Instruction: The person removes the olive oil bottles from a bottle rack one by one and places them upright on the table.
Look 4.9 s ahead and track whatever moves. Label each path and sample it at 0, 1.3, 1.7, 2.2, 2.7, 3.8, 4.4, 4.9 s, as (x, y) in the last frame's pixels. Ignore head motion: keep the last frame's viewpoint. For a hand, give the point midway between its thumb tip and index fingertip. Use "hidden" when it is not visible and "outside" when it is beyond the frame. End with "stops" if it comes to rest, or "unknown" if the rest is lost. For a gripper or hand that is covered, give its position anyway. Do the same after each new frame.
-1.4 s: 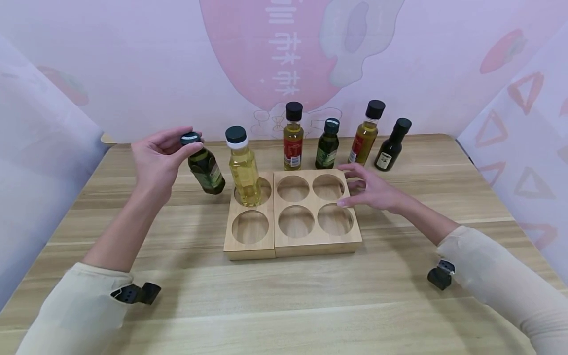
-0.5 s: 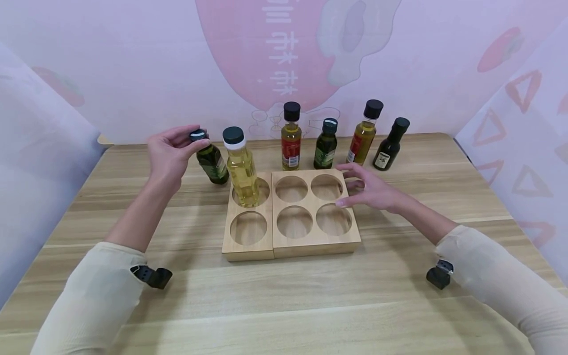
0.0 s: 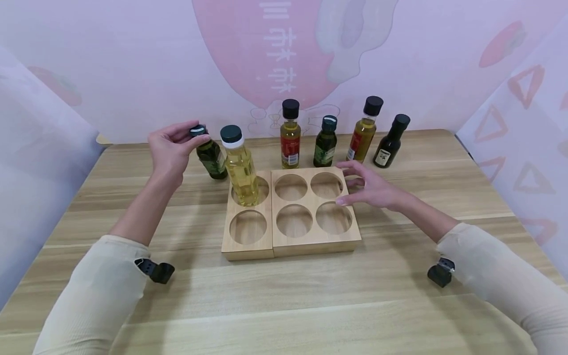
small dark green olive oil bottle: (210, 155) (216, 155) (216, 156) (216, 156) (214, 167) stops
left hand: (197, 129) (207, 130) (208, 130) (208, 131) (202, 128) (210, 138) (217, 144) (225, 142)

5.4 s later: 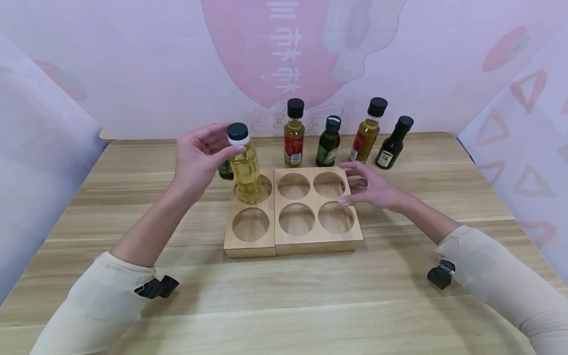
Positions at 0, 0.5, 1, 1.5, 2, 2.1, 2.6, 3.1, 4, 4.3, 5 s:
tall clear bottle of yellow oil: (245, 167) (245, 166) (248, 167) (248, 166) (249, 163) (249, 163) (247, 160) (238, 155) (219, 152) (216, 152) (201, 149)
left hand: (231, 138) (232, 138) (235, 138) (235, 136) (235, 132) (235, 131) (232, 126) (221, 118) (197, 110) (191, 110) (176, 110)

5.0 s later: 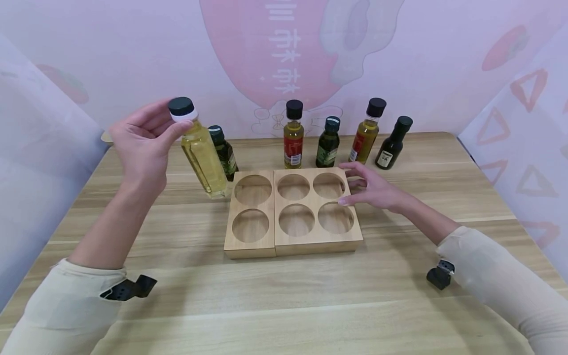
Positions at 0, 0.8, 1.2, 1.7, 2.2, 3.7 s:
tall clear bottle of yellow oil: (201, 151) (191, 157) (187, 155) (181, 153) (182, 149) (183, 148)
left hand: (176, 112) (166, 119) (163, 121) stops

